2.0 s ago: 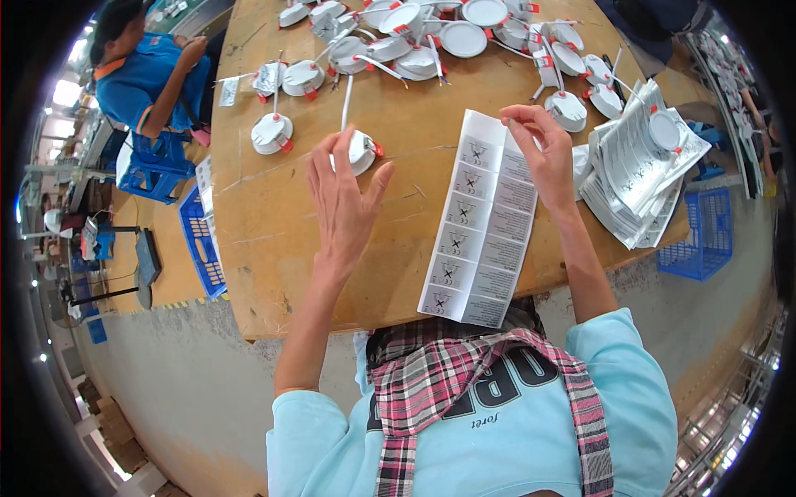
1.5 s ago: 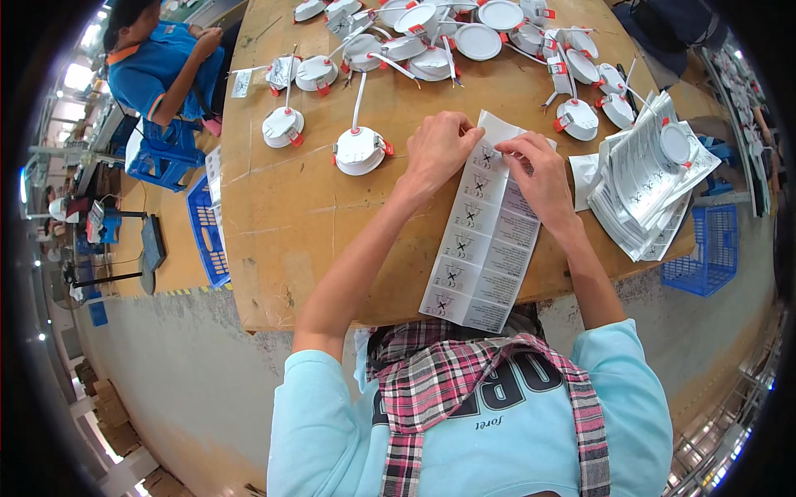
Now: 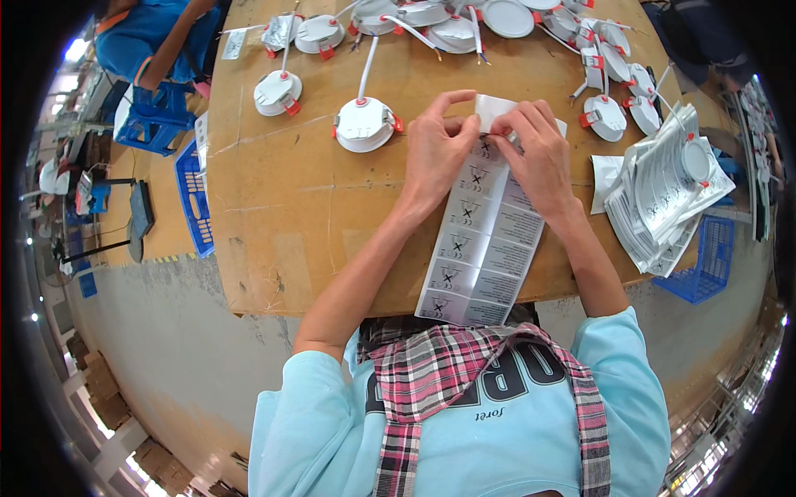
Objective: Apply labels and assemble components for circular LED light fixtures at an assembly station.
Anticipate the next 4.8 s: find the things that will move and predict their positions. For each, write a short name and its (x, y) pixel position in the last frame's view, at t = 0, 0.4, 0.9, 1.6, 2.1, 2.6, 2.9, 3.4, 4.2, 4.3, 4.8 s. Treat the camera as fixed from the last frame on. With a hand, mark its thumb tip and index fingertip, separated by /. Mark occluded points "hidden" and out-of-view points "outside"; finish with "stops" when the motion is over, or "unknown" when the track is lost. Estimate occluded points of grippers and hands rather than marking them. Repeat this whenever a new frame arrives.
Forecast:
white round LED downlight with red clips: (364, 125) (364, 125) (364, 125) (364, 125) (384, 153) (392, 182) stops
silver printed sticker label: (505, 152) (524, 140) (643, 178) (476, 165) (455, 125) (407, 162) (404, 145) (398, 115) stops
left hand: (477, 121)/(469, 100) (456, 113)/(457, 96) (485, 123)/(476, 94) (475, 176)/(466, 162) (402, 171)/(356, 127) (380, 132)/(402, 123) (387, 128)/(396, 128) (382, 101)/(385, 103) stops
right hand: (496, 139)/(503, 133) (520, 144)/(532, 136) (654, 125)/(654, 123) (513, 163)/(515, 148) (491, 124)/(488, 117) (448, 153)/(445, 139) (450, 139)/(449, 125) (436, 111)/(432, 105) stops

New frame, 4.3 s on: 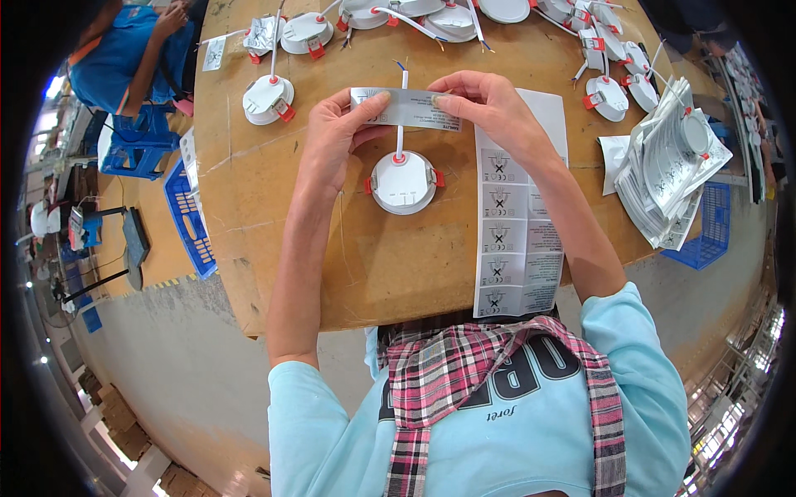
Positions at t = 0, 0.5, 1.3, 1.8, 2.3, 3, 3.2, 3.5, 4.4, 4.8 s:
silver printed sticker label: (405, 108) (405, 109) (411, 112) (410, 112) (410, 112) (399, 126) (403, 123) (399, 121) (406, 100) (413, 100)
left hand: (382, 96)/(386, 96) (380, 97)/(388, 96) (393, 99)/(403, 98) (397, 98)/(406, 97) (399, 96)/(407, 98) (409, 105)/(435, 86) (410, 110)/(435, 92) (395, 117)/(412, 107) (385, 99)/(400, 97) (388, 100)/(401, 97)
right hand: (439, 102)/(433, 95) (442, 103)/(434, 95) (421, 87)/(420, 87) (415, 93)/(421, 102) (409, 109)/(421, 106) (417, 138)/(422, 118) (422, 142)/(427, 117) (421, 123)/(431, 109) (429, 93)/(431, 88) (439, 93)/(443, 85)

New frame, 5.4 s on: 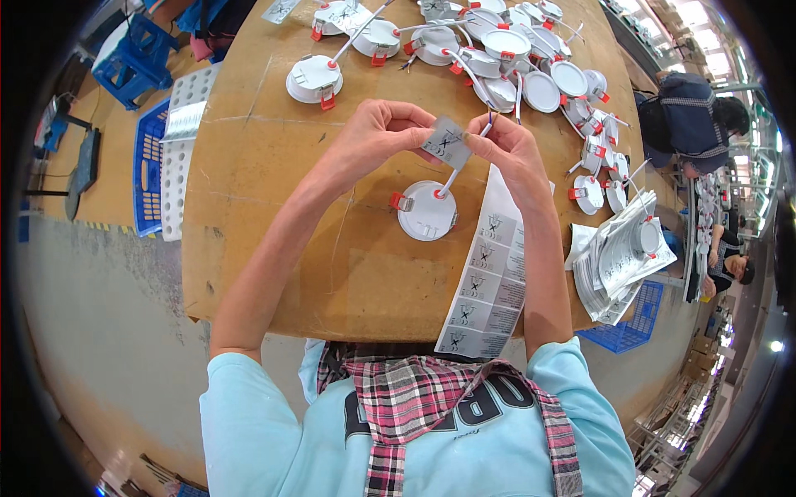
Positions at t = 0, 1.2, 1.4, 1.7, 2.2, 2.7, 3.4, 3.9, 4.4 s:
white round LED downlight with red clips: (427, 210) (431, 209) (427, 209) (431, 209) (427, 210) (430, 208) (425, 199) (416, 202) (386, 162)
silver printed sticker label: (449, 143) (436, 141) (432, 140) (433, 142) (433, 142) (429, 140) (434, 127) (426, 133) (395, 86)
right hand: (468, 139)/(470, 137) (460, 135)/(458, 133) (458, 135)/(457, 127) (459, 134)/(457, 125) (461, 130)/(450, 137) (454, 137)/(446, 144) (449, 141)/(441, 143) (453, 133)/(440, 141) (493, 114)/(479, 108)

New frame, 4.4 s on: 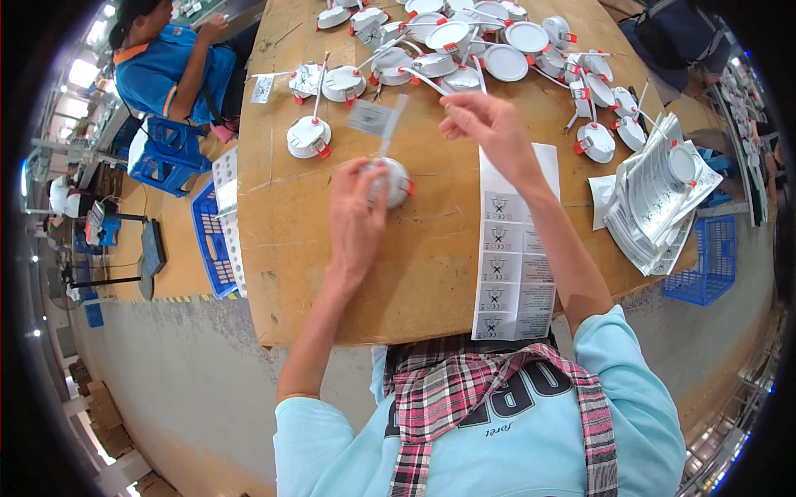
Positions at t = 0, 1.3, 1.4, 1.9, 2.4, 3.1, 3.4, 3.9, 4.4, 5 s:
white round LED downlight with red clips: (387, 183) (334, 166) stops
white round LED downlight with red clips: (596, 142) (471, 183) (438, 189) (407, 188) stops
long backing sheet of silver labels: (517, 242) (517, 242) (517, 242) (519, 237) (512, 242) (515, 248) (515, 248) (518, 244) (523, 229) (530, 219)
silver printed sticker label: (371, 118) (316, 109) stops
silver printed sticker label: (519, 207) (519, 207) (519, 207) (519, 207) (519, 207) (522, 216) (522, 217) (524, 213) (530, 200) (647, 162)
left hand: (387, 192)/(387, 173) (487, 212)/(450, 158) (463, 210)/(434, 157) (411, 217)/(384, 161) (475, 221)/(469, 189) (484, 199)/(489, 203) (480, 189)/(488, 202) (489, 183)/(493, 197) (491, 166)/(497, 182) (496, 162)/(481, 171)
right hand: (452, 107)/(443, 106) (493, 130)/(492, 135) (442, 144)/(444, 150) (483, 125)/(480, 121) (518, 165)/(516, 148) (506, 210)/(508, 199) (499, 210)/(507, 203) (504, 206)/(518, 199) (513, 199)/(520, 189) (679, 145)/(674, 142)

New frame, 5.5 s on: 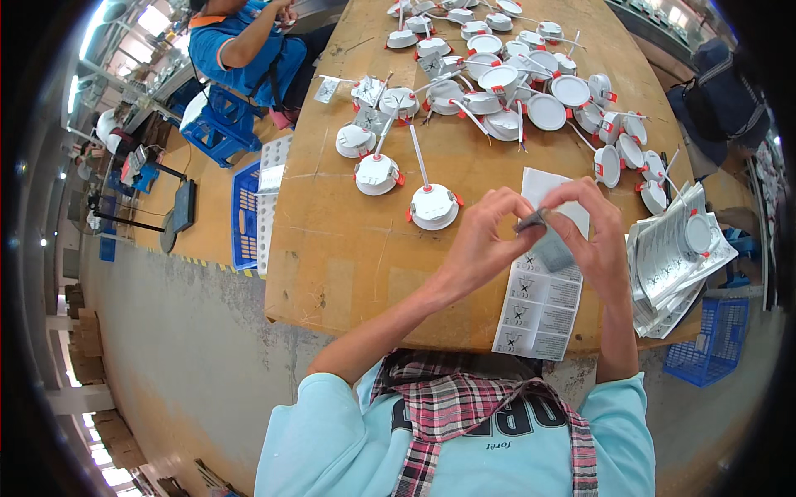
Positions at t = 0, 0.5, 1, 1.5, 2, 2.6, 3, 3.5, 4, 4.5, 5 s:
white round LED downlight with red clips: (433, 206) (433, 206) (464, 232) (459, 240) stops
silver printed sticker label: (542, 236) (520, 207) (508, 199) (486, 202) (453, 204) (467, 187) (468, 182) (468, 181) (470, 181) (472, 183) (474, 186)
left hand: (539, 236)/(534, 224) (480, 222)/(463, 197) (474, 248)/(451, 204) (419, 209)/(433, 179) (395, 180)/(430, 177) (451, 176)/(454, 179) (452, 169)/(453, 172) (452, 169)/(454, 171) (451, 169)/(455, 170) (460, 176)/(460, 171) (468, 182)/(470, 177)
right hand: (548, 224)/(555, 206) (542, 212)/(548, 205) (530, 194)/(528, 195) (500, 197)/(502, 196) (479, 196)/(480, 189) (488, 183)/(494, 167) (488, 179)/(496, 162) (490, 178)/(499, 161) (490, 179)/(500, 162) (511, 168)/(519, 153) (478, 179)/(482, 181)

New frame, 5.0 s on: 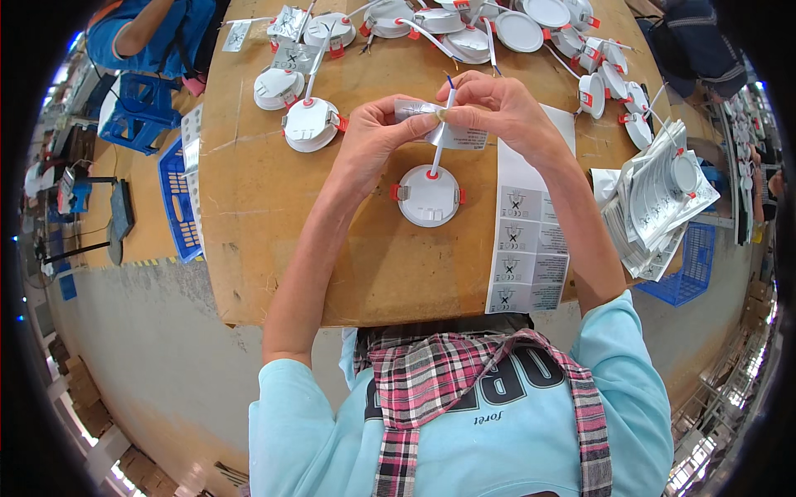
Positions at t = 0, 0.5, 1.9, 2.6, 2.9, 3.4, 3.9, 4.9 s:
left hand: (431, 118)/(432, 112) (412, 102)/(416, 82) (417, 113)/(432, 111) (420, 110)/(436, 107) (419, 109)/(435, 105) (433, 104)/(440, 106) (427, 110)/(431, 109) (411, 125)/(409, 120)
right hand: (447, 116)/(449, 117) (454, 134)/(459, 127) (460, 126)/(463, 121) (466, 114)/(467, 109) (468, 110)/(468, 103) (469, 106)/(468, 94) (466, 106)/(467, 99) (459, 130)/(469, 114)

